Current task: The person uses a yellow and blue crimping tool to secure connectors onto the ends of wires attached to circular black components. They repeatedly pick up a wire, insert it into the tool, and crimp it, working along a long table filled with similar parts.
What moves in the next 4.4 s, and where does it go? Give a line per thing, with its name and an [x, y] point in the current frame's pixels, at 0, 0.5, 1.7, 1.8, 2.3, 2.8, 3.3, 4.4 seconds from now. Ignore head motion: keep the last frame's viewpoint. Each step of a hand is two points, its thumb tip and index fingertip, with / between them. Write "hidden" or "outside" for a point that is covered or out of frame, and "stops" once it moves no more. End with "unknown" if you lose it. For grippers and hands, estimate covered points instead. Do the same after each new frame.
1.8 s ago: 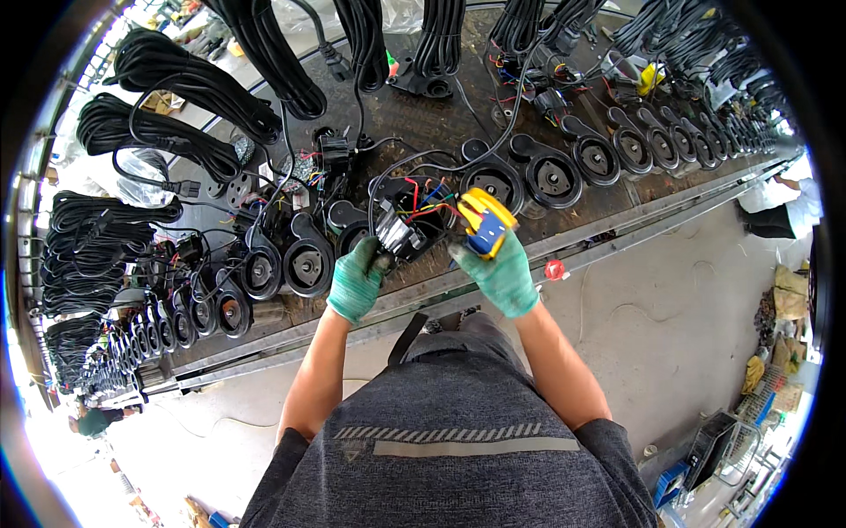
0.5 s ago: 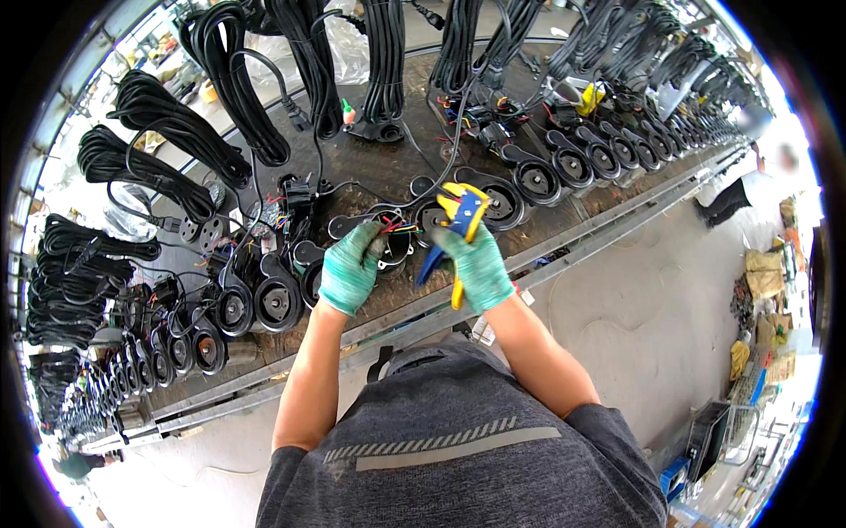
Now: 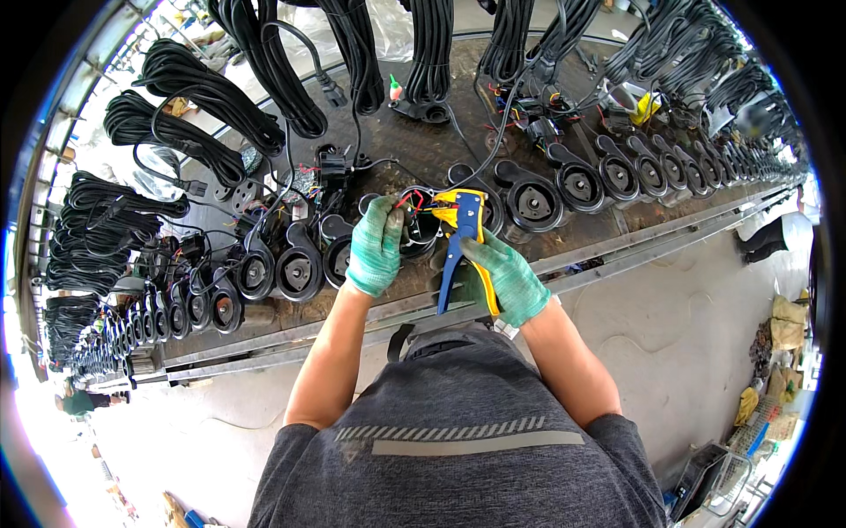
yellow and blue crimping tool: [465, 231] [453, 234] [470, 239] [468, 238] [500, 220] [584, 288] [616, 315] [640, 338]
black motor cap with wires: [415, 222] [413, 219] [418, 213] [418, 213] [415, 224] [321, 171] [310, 177] [310, 177]
left hand: [399, 214]/[401, 206] [410, 227]/[410, 218] [430, 231]/[429, 215] [430, 231]/[430, 216] [405, 190]/[407, 181] [397, 155]/[391, 153] [475, 151]/[465, 149] [378, 124]/[379, 108]
right hand: [464, 239]/[451, 234] [457, 243]/[435, 236] [467, 256]/[458, 238] [465, 254]/[458, 239] [491, 241]/[477, 214] [579, 296]/[574, 286] [611, 318]/[608, 309] [636, 339]/[632, 335]

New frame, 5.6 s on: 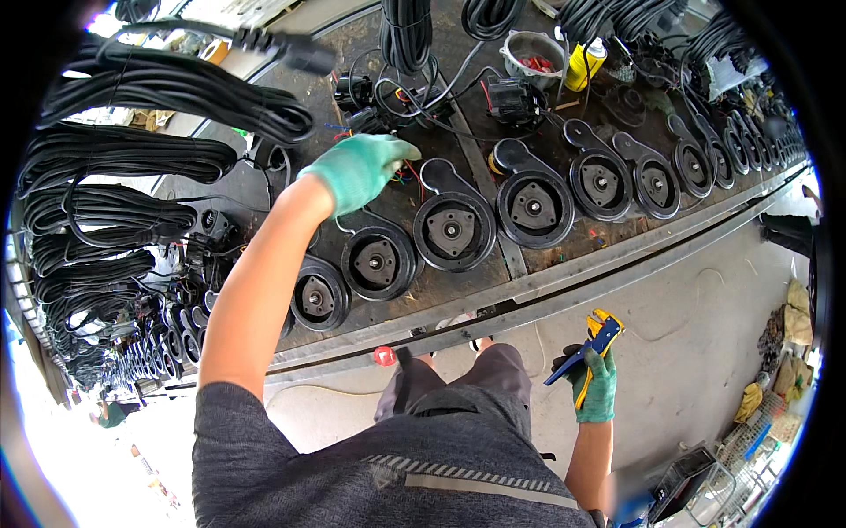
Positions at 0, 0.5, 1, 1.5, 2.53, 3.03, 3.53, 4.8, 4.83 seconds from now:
yellow and blue crimping tool: [596, 343] [586, 377] [540, 345] [387, 287] [410, 322] [416, 319] [481, 294] [575, 375] [574, 375]
black motor cap with wires: hidden hidden [276, 288] [360, 327] [369, 325] [370, 320] [328, 306] [333, 231] [333, 231]
left hand: [398, 170]/[413, 153] [406, 179]/[410, 173] [289, 240]/[290, 213] [376, 304]/[379, 283] [376, 293]/[374, 272] [379, 297]/[377, 277] [341, 253]/[338, 231] [351, 156]/[347, 148] [349, 155]/[345, 147]
right hand: [589, 352]/[590, 335] [578, 381]/[581, 365] [528, 357]/[530, 336] [373, 319]/[387, 260] [401, 348]/[405, 291] [410, 338]/[408, 300] [472, 314]/[473, 263] [574, 378]/[578, 359] [573, 375]/[577, 357]

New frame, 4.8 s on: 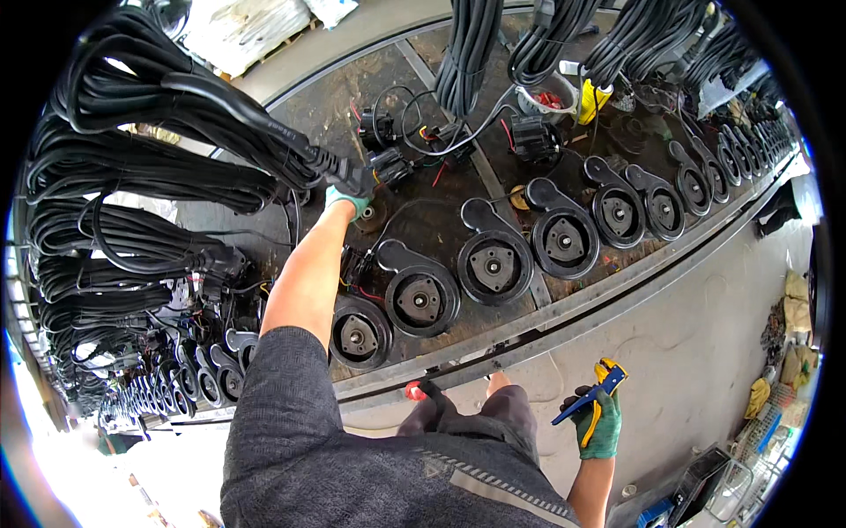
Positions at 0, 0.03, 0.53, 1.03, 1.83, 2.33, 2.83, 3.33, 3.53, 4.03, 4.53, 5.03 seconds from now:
yellow and blue crimping tool: [600, 391] [600, 390] [570, 358] [535, 362] [470, 354] [475, 351] [504, 353] [483, 356] [481, 354] [536, 334] [588, 344] [597, 397]
black motor cap with wires: [390, 166] [390, 166] [344, 234] [395, 332] [413, 335] [417, 332] [421, 332] [420, 331] [418, 329] [419, 316] [361, 220] [363, 225]
left hand: [372, 192]/[366, 184] [369, 192]/[364, 183] [333, 203]/[339, 193] [397, 323]/[402, 305] [422, 327]/[418, 305] [423, 328]/[422, 306] [430, 322]/[425, 303] [444, 331]/[436, 305] [443, 332]/[436, 305] [416, 287]/[407, 269] [355, 222]/[340, 218] [345, 116]/[339, 117]
right hand: [600, 393]/[601, 376] [599, 391]/[600, 374] [570, 365]/[564, 354] [528, 382]/[526, 343] [461, 393]/[467, 327] [469, 382]/[471, 331] [492, 386]/[501, 326] [473, 382]/[477, 331] [474, 378]/[477, 331] [526, 360]/[530, 307] [589, 347]/[587, 328] [599, 394]/[598, 384]

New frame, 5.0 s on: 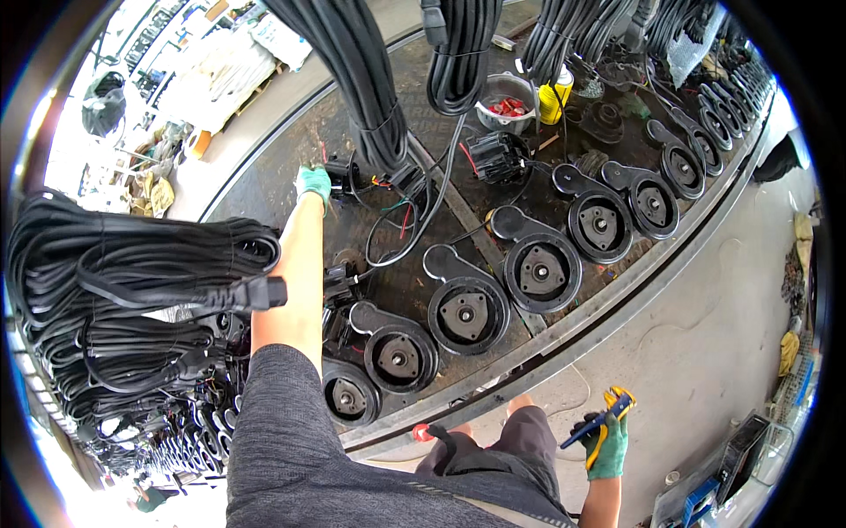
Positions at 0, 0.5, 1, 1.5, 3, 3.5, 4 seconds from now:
yellow and blue crimping tool: [611, 414] [607, 392] [557, 378] [435, 447] [453, 459] [462, 440] [570, 404]
black motor cap with wires: [340, 176] [340, 186] [295, 376] [364, 437] [366, 455] [370, 448] [265, 309]
left hand: [312, 166]/[307, 167] [325, 182]/[326, 177] [303, 363]/[296, 339] [363, 428]/[364, 396] [396, 438]/[402, 404] [400, 429]/[409, 395] [289, 291]/[286, 260]
right hand: [611, 411]/[611, 400] [605, 394]/[604, 383] [549, 388]/[552, 357] [431, 481]/[426, 417] [453, 492]/[453, 425] [462, 469]/[461, 407] [568, 424]/[565, 377]

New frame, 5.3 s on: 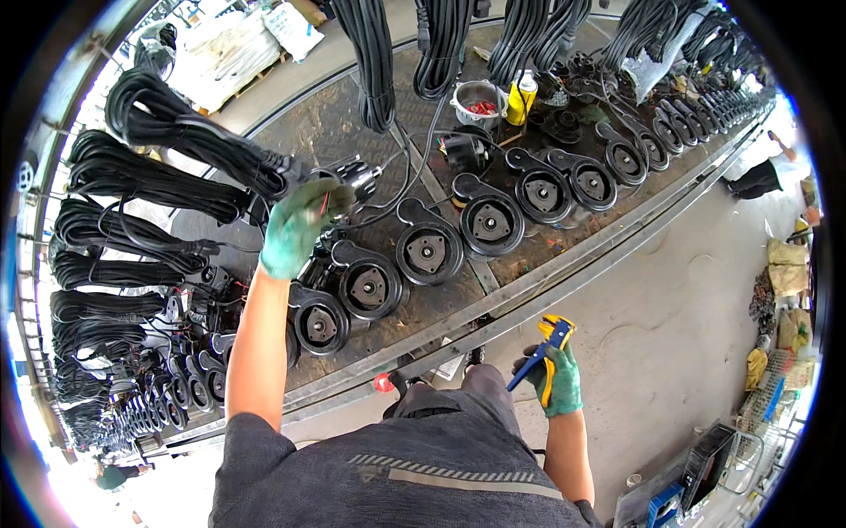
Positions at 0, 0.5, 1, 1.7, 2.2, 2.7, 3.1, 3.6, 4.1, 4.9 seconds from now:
yellow and blue crimping tool: [551, 346] [494, 340] [441, 325] [418, 300] [427, 293] [546, 349] [598, 302] [608, 278] [633, 290] [585, 236]
black motor cap with wires: [346, 185] [337, 256] [351, 255] [351, 258] [348, 255] [326, 199] hidden hidden hidden hidden
left hand: [316, 205]/[337, 184] [354, 296]/[361, 283] [382, 285]/[385, 273] [386, 284]/[388, 267] [386, 278]/[389, 263] [329, 173]/[334, 165] [395, 182]/[391, 169] [467, 164]/[459, 161] [454, 191]/[444, 184] [502, 259]/[509, 241]
right hand: [549, 349]/[546, 337] [487, 349]/[488, 322] [437, 346]/[437, 308] [414, 317]/[418, 279] [424, 307]/[426, 279] [544, 357]/[539, 340] [597, 304]/[592, 293] [609, 282]/[601, 274] [633, 293]/[627, 288] [564, 261]/[574, 225]

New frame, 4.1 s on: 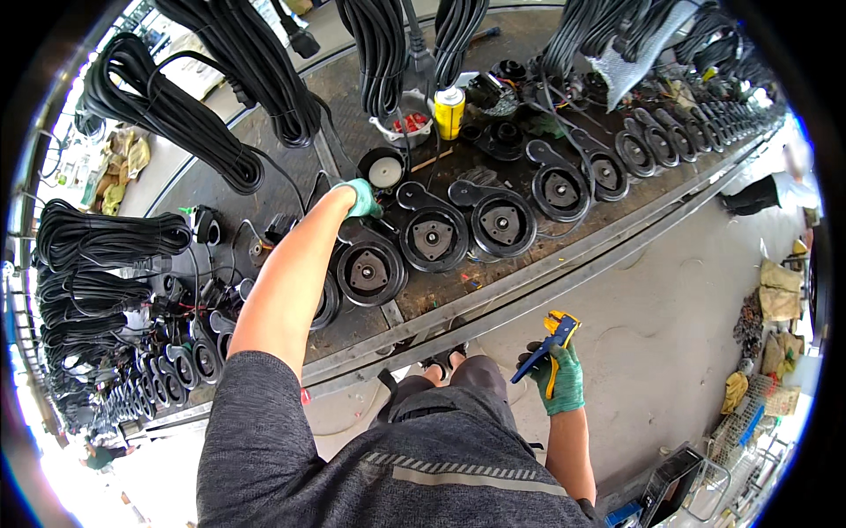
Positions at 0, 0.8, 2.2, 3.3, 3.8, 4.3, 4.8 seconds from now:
yellow and blue crimping tool: [555, 341] [468, 294] [421, 253] [456, 242] [455, 276] [452, 279] [459, 271]
black motor cap with wires: hidden [364, 278] [386, 291] [408, 296] [404, 295] stops
left hand: [375, 214]/[369, 204] [374, 310]/[378, 295] [376, 275]/[373, 263] [412, 278]/[408, 264] [405, 266]/[402, 253] [412, 271]/[408, 258] [403, 262]/[403, 255]
right hand: [553, 346]/[550, 336] [439, 320]/[461, 278] [397, 290]/[404, 253] [436, 260]/[426, 225] [455, 291]/[439, 257] [452, 293]/[435, 269] [467, 280]/[446, 253]

